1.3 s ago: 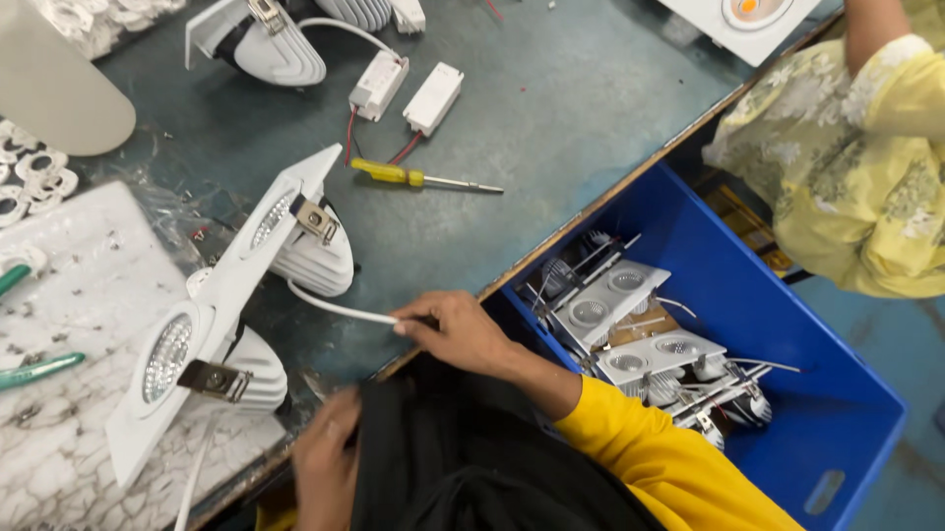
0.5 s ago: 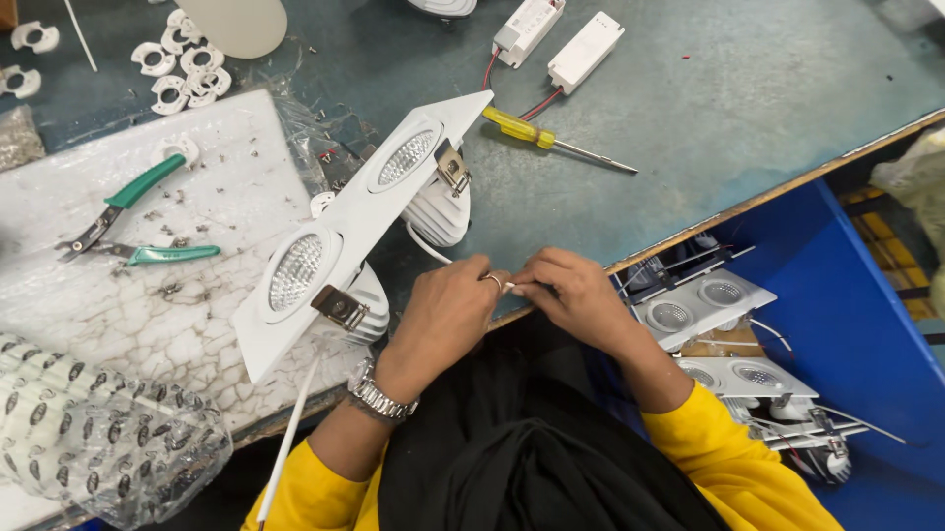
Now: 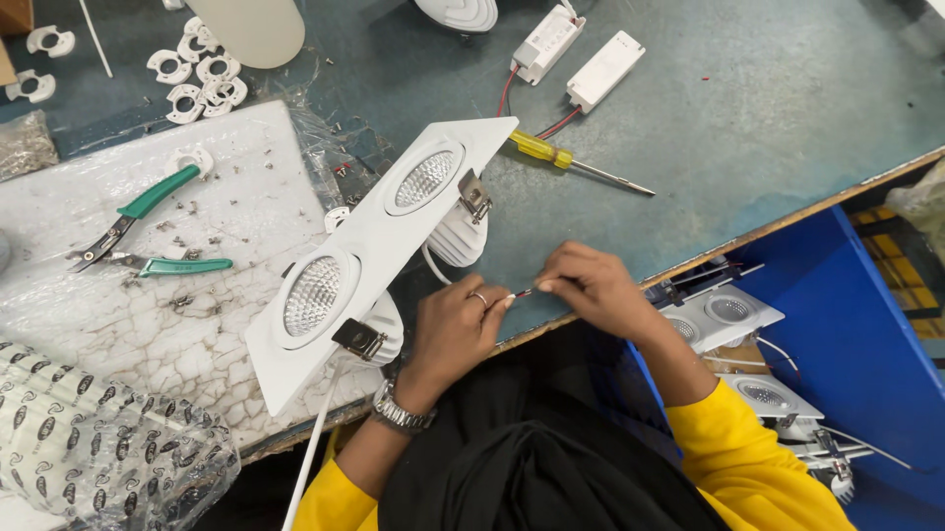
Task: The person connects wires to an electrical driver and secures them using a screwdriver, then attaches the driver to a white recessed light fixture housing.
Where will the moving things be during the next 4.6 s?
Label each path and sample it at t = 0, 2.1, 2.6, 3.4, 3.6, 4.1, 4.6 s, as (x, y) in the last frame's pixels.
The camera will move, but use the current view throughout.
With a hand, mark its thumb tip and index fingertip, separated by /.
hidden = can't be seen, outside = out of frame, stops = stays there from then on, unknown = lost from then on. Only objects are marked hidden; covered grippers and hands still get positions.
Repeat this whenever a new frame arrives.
white LED driver with red lead: (605, 71) (605, 71) (596, 80) (505, 226) (512, 241) (517, 238) (505, 240)
white recessed light fixture with finned heat sinks: (461, 12) outside outside stops
white LED driver with red lead: (548, 41) outside (709, 10) stops
left hand: (509, 301)/(504, 297) (488, 294)/(485, 292) (487, 295)/(484, 293) (479, 297)/(471, 300) (480, 296)/(474, 300) (484, 288)/(477, 293) (484, 282)/(479, 275)
right hand: (543, 287)/(544, 282) outside (588, 109)/(602, 38) (521, 205)/(526, 180) (528, 228)/(538, 206) (570, 227)/(573, 213) (534, 253)/(513, 224)

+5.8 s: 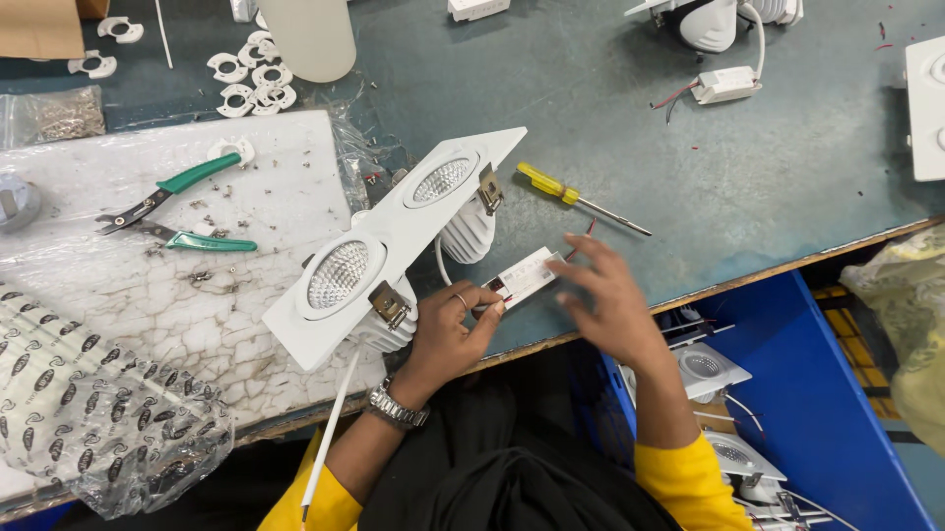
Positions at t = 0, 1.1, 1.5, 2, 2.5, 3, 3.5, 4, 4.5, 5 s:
yellow-handled screwdriver: (570, 196) (570, 196) (570, 196) (569, 180) (638, 212) (652, 241) (529, 282) (524, 271) (527, 268) (492, 299)
left hand: (498, 304)/(497, 300) (492, 298)/(490, 292) (490, 293)/(485, 284) (481, 302)/(476, 304) (475, 295)/(466, 298) (487, 290)/(474, 300) (489, 297)/(483, 297) (489, 300)/(480, 301) (487, 291)/(482, 289) (466, 297)/(462, 300)
right hand: (565, 300)/(553, 265) outside/(839, 165) (654, 117)/(642, 108) (557, 184)/(559, 156) (657, 200)/(650, 167) (664, 234)/(676, 198) (512, 302)/(522, 262) (495, 296)/(500, 250) (495, 286)/(510, 258) (505, 303)/(486, 276)

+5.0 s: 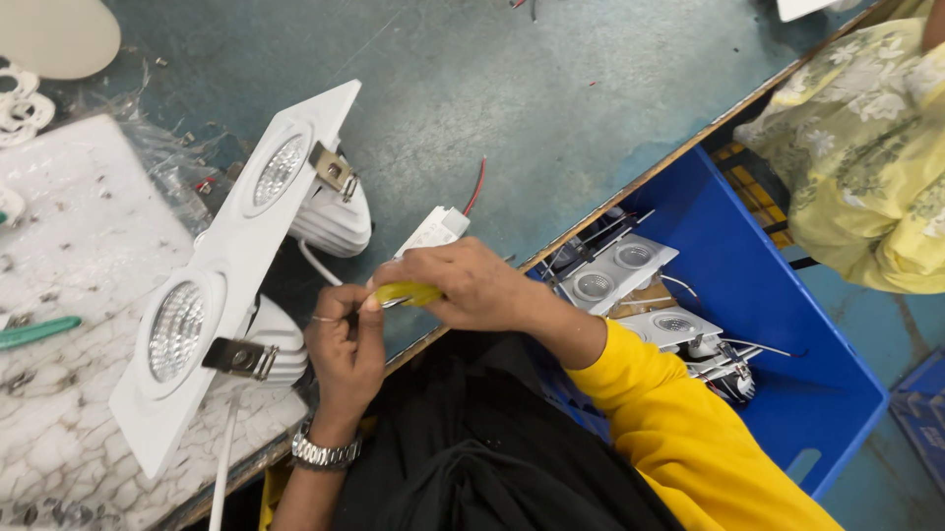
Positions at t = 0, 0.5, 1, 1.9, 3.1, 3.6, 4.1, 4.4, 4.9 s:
yellow-handled screwdriver: (402, 295) (416, 281) (431, 262) (416, 248) (410, 251) (403, 249) (408, 292) (359, 296) (380, 266)
right hand: (417, 295)/(384, 274) (428, 274)/(412, 251) (444, 255)/(445, 202) (452, 233)/(456, 185) (452, 232)/(461, 186) (451, 233)/(457, 187) (500, 254)/(533, 188) (459, 249)/(475, 200) (480, 222)/(509, 159)

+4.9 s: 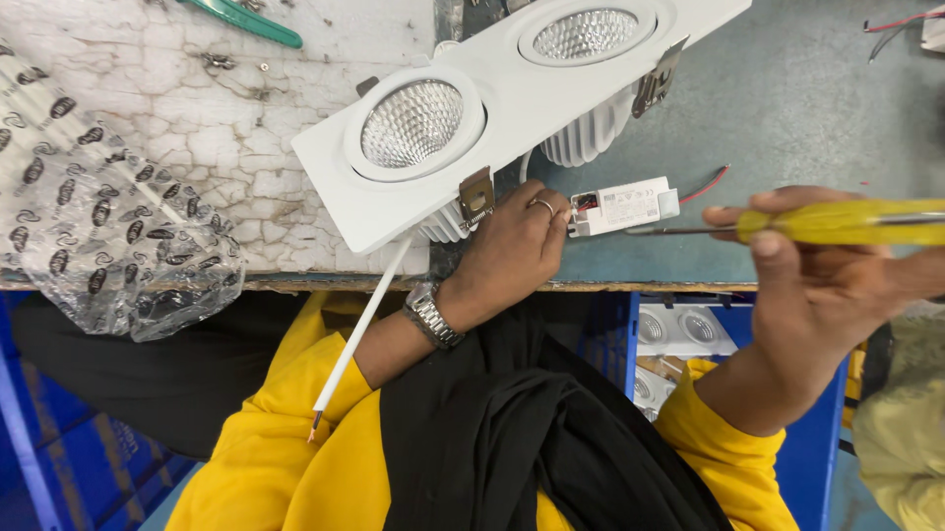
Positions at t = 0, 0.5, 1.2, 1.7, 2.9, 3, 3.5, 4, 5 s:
yellow-handled screwdriver: (783, 226) (762, 196) (750, 183) (732, 175) (719, 178) (717, 179) (703, 181) (716, 187) (716, 189)
left hand: (563, 215)/(559, 216) (547, 229)/(539, 206) (529, 230)/(532, 203) (531, 226)/(535, 196) (557, 228)/(561, 204) (554, 230)/(560, 215) (557, 218)/(562, 216) (561, 223)/(572, 208) (560, 224)/(565, 214)
right hand: (756, 234)/(902, 206) (754, 207)/(924, 198) (733, 191)/(916, 187) (718, 184)/(890, 170) (694, 185)/(839, 172) (693, 185)/(843, 169) (684, 191)/(837, 164) (691, 192)/(845, 170) (701, 197)/(858, 188)

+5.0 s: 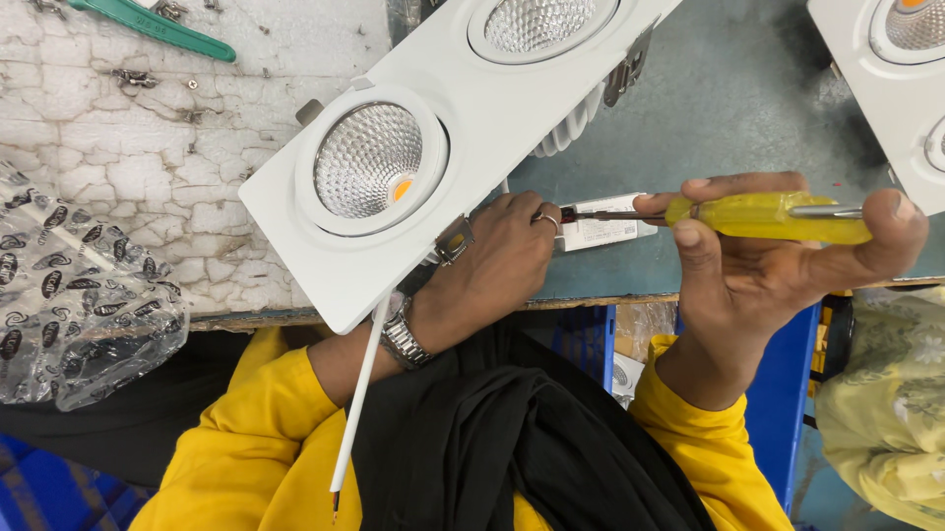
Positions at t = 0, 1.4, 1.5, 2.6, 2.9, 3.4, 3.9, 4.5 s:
yellow-handled screwdriver: (706, 214) (750, 188) (790, 220) (645, 200) stops
white LED driver with red lead: (607, 221) (607, 221) (607, 221) (589, 242) (586, 244) stops
left hand: (539, 238)/(543, 227) (546, 243)/(558, 223) (545, 241)/(557, 224) (553, 262)/(552, 250) (557, 258)/(552, 252) (557, 261)/(553, 258) stops
right hand: (688, 217)/(861, 225) (731, 180)/outside (770, 194)/(922, 132) (626, 172)/(639, 129) (622, 174)/(635, 132) (623, 179)/(634, 136) (617, 178)/(630, 136) (615, 178)/(627, 134)

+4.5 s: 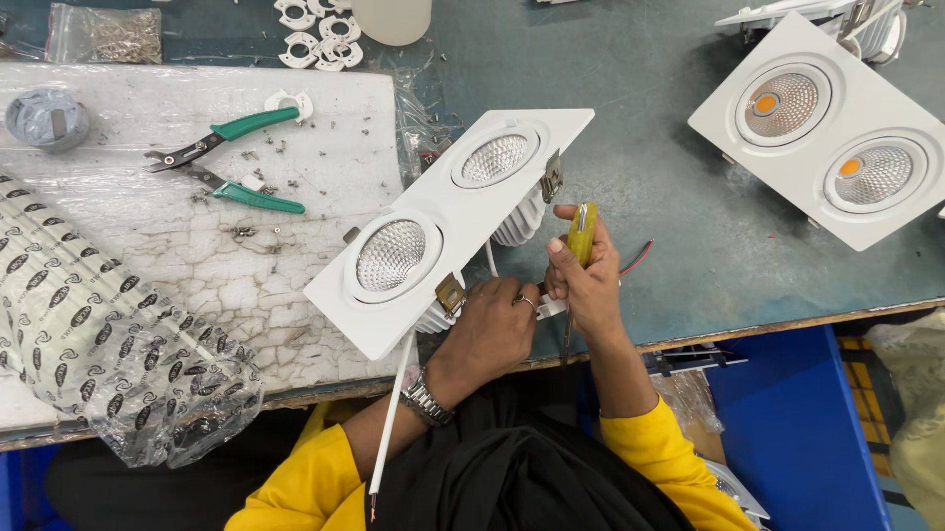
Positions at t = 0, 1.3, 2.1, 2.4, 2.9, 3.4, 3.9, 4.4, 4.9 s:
white twin recessed light fixture: (447, 211) (447, 211) (447, 211) (447, 211) (447, 211) (447, 211) (447, 211) (420, 194) (390, 174)
yellow-handled screwdriver: (577, 257) (576, 256) (575, 256) (576, 254) (577, 249) (605, 310) (565, 320) (512, 231) (497, 188)
white LED driver with red lead: (561, 301) (559, 302) (558, 299) (558, 299) (562, 297) (569, 288) (547, 307) (492, 224) (470, 152)
left hand: (530, 312)/(527, 307) (528, 313)/(525, 306) (527, 313)/(525, 305) (529, 314)/(524, 307) (530, 321)/(525, 310) (366, 422)/(368, 408) (431, 416)/(452, 407) (477, 370)/(508, 348) (517, 303)/(522, 290)
right hand: (552, 242)/(556, 212) (552, 243)/(558, 214) (552, 243)/(558, 214) (553, 243)/(559, 213) (553, 239)/(560, 208) (571, 323)/(585, 278) (540, 332)/(538, 290) (494, 251)/(487, 207) (474, 196)/(461, 161)

